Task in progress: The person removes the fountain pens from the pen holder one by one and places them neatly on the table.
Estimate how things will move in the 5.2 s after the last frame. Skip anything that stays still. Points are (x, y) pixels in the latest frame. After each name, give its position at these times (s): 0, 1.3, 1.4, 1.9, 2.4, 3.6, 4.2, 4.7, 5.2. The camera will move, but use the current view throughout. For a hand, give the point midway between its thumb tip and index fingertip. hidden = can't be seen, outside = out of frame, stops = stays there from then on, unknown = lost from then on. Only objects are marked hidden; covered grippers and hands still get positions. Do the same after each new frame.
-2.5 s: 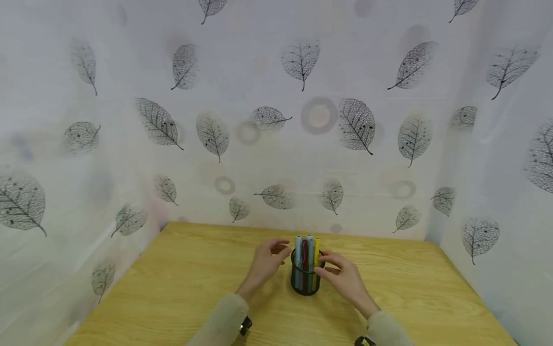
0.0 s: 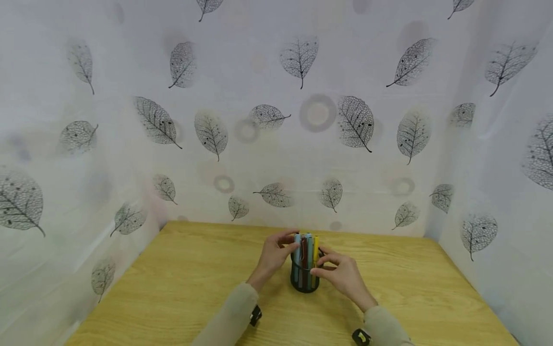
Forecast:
light blue fountain pen: (298, 258) (294, 245) (294, 244) (289, 239) (280, 240) (274, 280) (274, 280) (275, 276) (276, 273)
left hand: (299, 237) (294, 230) (294, 229) (283, 221) (274, 222) (276, 262) stops

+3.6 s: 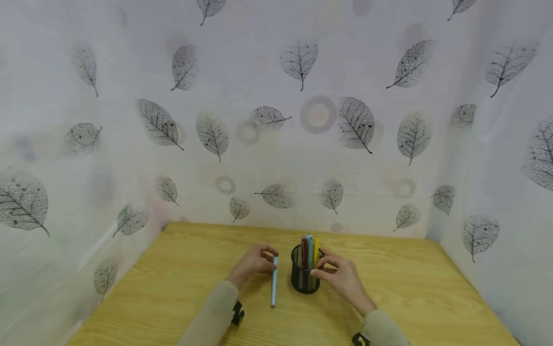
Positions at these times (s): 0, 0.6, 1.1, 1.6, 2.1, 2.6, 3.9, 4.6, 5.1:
left hand: (277, 263) (277, 263) (277, 262) (278, 259) (277, 259) (277, 261) (276, 247) (282, 244) (289, 240)

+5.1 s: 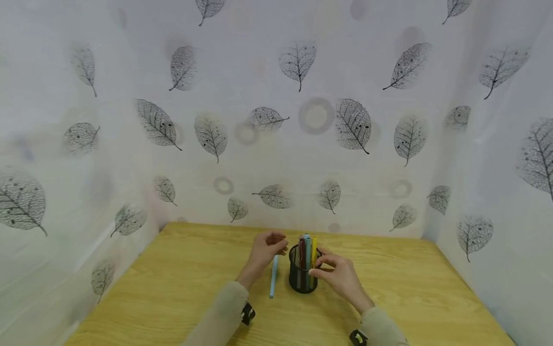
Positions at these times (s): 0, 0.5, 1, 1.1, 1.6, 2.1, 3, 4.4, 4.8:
dark red fountain pen: (302, 261) (302, 261) (303, 261) (303, 261) (303, 261) (302, 261) (301, 261) (297, 250) (296, 246)
left hand: (287, 240) (297, 241) (302, 242) (303, 243) (304, 243) (302, 244) (302, 245) (297, 234) (295, 231)

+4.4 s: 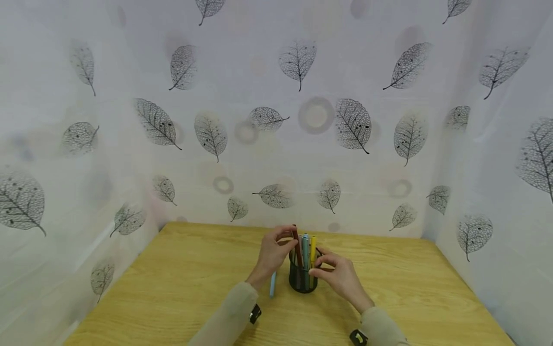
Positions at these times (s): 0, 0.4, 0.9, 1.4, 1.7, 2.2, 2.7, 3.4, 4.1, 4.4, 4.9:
dark red fountain pen: (297, 250) (296, 246) (293, 241) (292, 239) (291, 238) (287, 238) (284, 242) (277, 249) (274, 255) (271, 257) (267, 260)
left hand: (297, 234) (295, 231) (290, 227) (288, 224) (287, 223) (282, 222) (279, 224) (276, 233) (273, 239) (272, 241) (269, 244)

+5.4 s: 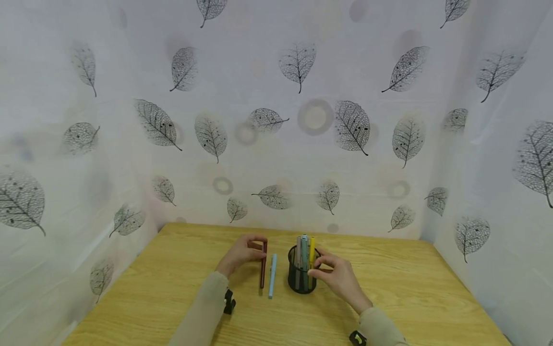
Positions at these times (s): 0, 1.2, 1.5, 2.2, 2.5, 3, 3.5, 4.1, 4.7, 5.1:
dark red fountain pen: (264, 264) (262, 275) stops
left hand: (266, 249) (265, 260) (266, 261) (264, 260) (264, 260) (263, 260) (264, 256) (274, 247) (290, 242) (295, 239)

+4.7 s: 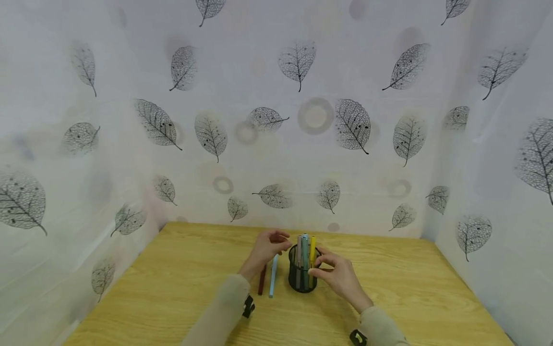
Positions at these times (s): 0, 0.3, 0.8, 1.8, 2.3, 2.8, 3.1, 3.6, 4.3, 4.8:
gray-green fountain pen: (305, 261) (305, 261) (305, 261) (305, 261) (304, 261) (305, 261) (305, 261) (302, 256) (294, 247) (287, 245)
left hand: (291, 241) (295, 238) (302, 240) (306, 243) (305, 244) (307, 247) (306, 248) (300, 237) (290, 223) (275, 220)

